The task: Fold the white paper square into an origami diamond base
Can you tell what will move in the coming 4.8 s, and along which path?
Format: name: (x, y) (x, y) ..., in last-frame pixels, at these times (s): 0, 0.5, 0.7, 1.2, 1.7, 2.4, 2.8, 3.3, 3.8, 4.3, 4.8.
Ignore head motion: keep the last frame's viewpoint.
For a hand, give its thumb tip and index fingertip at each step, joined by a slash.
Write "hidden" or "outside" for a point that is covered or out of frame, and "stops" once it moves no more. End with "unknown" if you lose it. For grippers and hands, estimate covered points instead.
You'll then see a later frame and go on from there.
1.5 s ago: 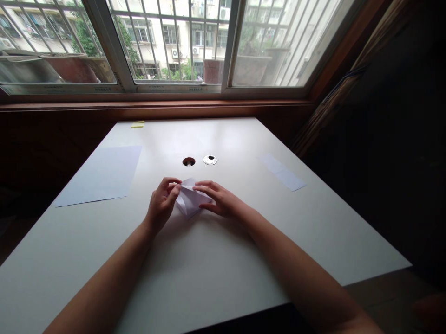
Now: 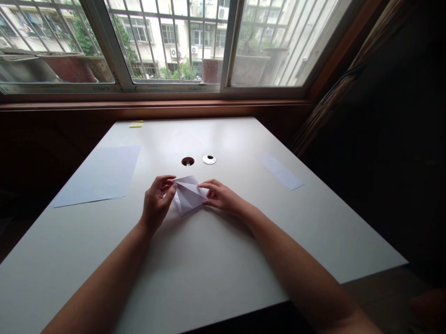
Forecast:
folded white origami paper: (188, 195) (190, 196) (188, 193) (190, 189) (193, 187) (198, 188) (203, 195) (207, 199) (208, 198) (212, 204) (212, 204)
left hand: (177, 186)/(176, 179) (189, 198)/(193, 192) (194, 211)/(199, 192) (194, 204)/(200, 190) (195, 207)/(207, 194) (189, 201)/(190, 183) (188, 201)/(191, 191) (193, 206)/(195, 201) (193, 206)/(196, 205) (197, 209)/(199, 207) (202, 210)/(202, 206)
right hand: (205, 204)/(197, 188) (204, 198)/(196, 188) (205, 196)/(196, 188) (205, 196)/(199, 178) (213, 197)/(204, 192) (223, 193)/(219, 192) (225, 192)/(220, 190) (221, 192)/(216, 191) (217, 185)/(217, 184) stops

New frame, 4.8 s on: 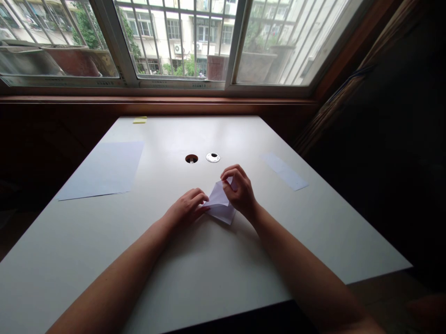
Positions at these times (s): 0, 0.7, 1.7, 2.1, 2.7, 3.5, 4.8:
folded white origami paper: (220, 201) (223, 197) (216, 191) (220, 194) (210, 207) (209, 202) (209, 193)
left hand: (210, 207)/(209, 204) (202, 201)/(203, 206) (200, 204)/(201, 208) (212, 208)/(207, 202) (202, 200)/(203, 193) (199, 198)/(199, 194) (199, 202)/(210, 200)
right hand: (226, 183)/(224, 181) (236, 177)/(236, 174) (230, 181)/(229, 167) (232, 181)/(225, 177) (212, 198)/(206, 185) (220, 203)/(213, 186) (222, 199)/(220, 188)

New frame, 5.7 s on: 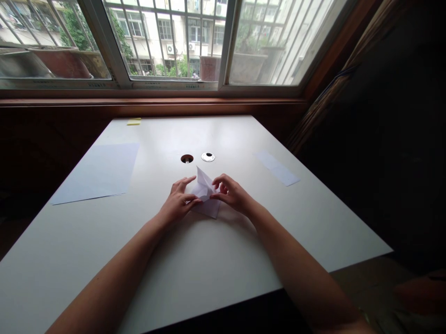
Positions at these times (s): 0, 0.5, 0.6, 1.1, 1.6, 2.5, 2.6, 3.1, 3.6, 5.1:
right hand: (211, 198)/(214, 187) (213, 196)/(215, 191) (213, 197)/(213, 181) (212, 198)/(217, 202) (217, 191)/(217, 194) (211, 193)/(203, 190) (212, 194)/(203, 190) (216, 193)/(212, 192) (218, 194)/(222, 194) (220, 185)/(222, 184)

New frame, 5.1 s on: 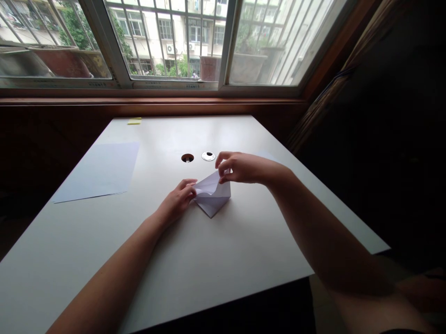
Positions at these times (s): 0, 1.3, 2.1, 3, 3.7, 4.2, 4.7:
folded white origami paper: (212, 194) (214, 195) (216, 200) (221, 208) (225, 206) (220, 204) (221, 201)
left hand: (194, 195)/(196, 198) (198, 197)/(200, 197) (202, 201)/(208, 194) (204, 204)/(211, 203) (204, 203)/(213, 201) (205, 203)/(204, 203) (205, 204)/(204, 206)
right hand: (222, 182)/(224, 181) (221, 198)/(214, 165) (218, 217)/(212, 182) (226, 211)/(219, 190) (232, 196)/(239, 200) (221, 184)/(229, 192) (225, 177)/(232, 184)

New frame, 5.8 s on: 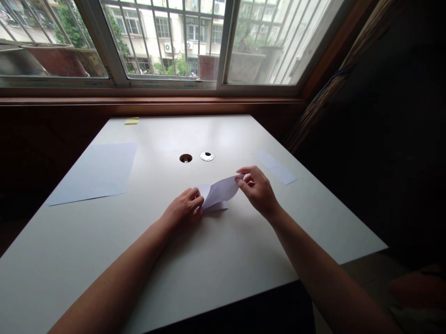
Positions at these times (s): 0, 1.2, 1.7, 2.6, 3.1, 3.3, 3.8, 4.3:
folded white origami paper: (218, 194) (214, 217) (212, 213) (214, 214) (214, 209) (216, 208) (213, 205) (205, 204)
left hand: (198, 207)/(201, 209) (207, 210)/(212, 197) (201, 202)/(198, 207) (207, 211)/(206, 194) (204, 202)/(205, 201) (204, 200)/(204, 194) (202, 198)/(202, 194) (198, 192)/(199, 194)
right hand: (238, 179)/(238, 174) (226, 193)/(224, 193) (213, 189)/(222, 177) (210, 196)/(210, 193) (211, 195)/(215, 188) (212, 193)/(215, 191) (219, 187)/(227, 188) (216, 194)/(217, 193)

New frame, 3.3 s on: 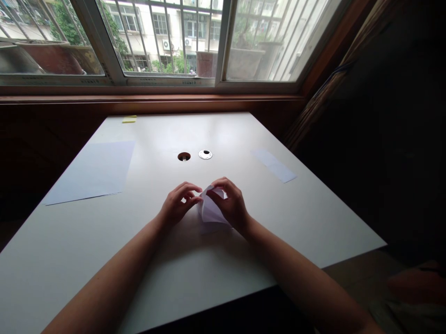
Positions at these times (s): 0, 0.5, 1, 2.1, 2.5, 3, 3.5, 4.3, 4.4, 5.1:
folded white origami paper: (213, 207) (210, 203) (201, 203) (206, 193) (212, 191) (213, 193) (217, 202) (219, 203) (219, 202) (212, 201)
left hand: (201, 199)/(201, 193) (199, 197)/(199, 192) (195, 191)/(196, 192) (191, 187)/(187, 189) (200, 200)/(203, 198) (198, 199)/(201, 192) (196, 198)/(201, 199) (199, 202)/(208, 198) stops
right hand: (209, 192)/(212, 190) (216, 185)/(224, 187) (212, 193)/(214, 191) (220, 189)/(226, 193) (223, 188)/(229, 192) (236, 177)/(232, 184) (228, 219)/(219, 172) (226, 218)/(216, 178) (226, 217)/(218, 171) (218, 204)/(210, 193)

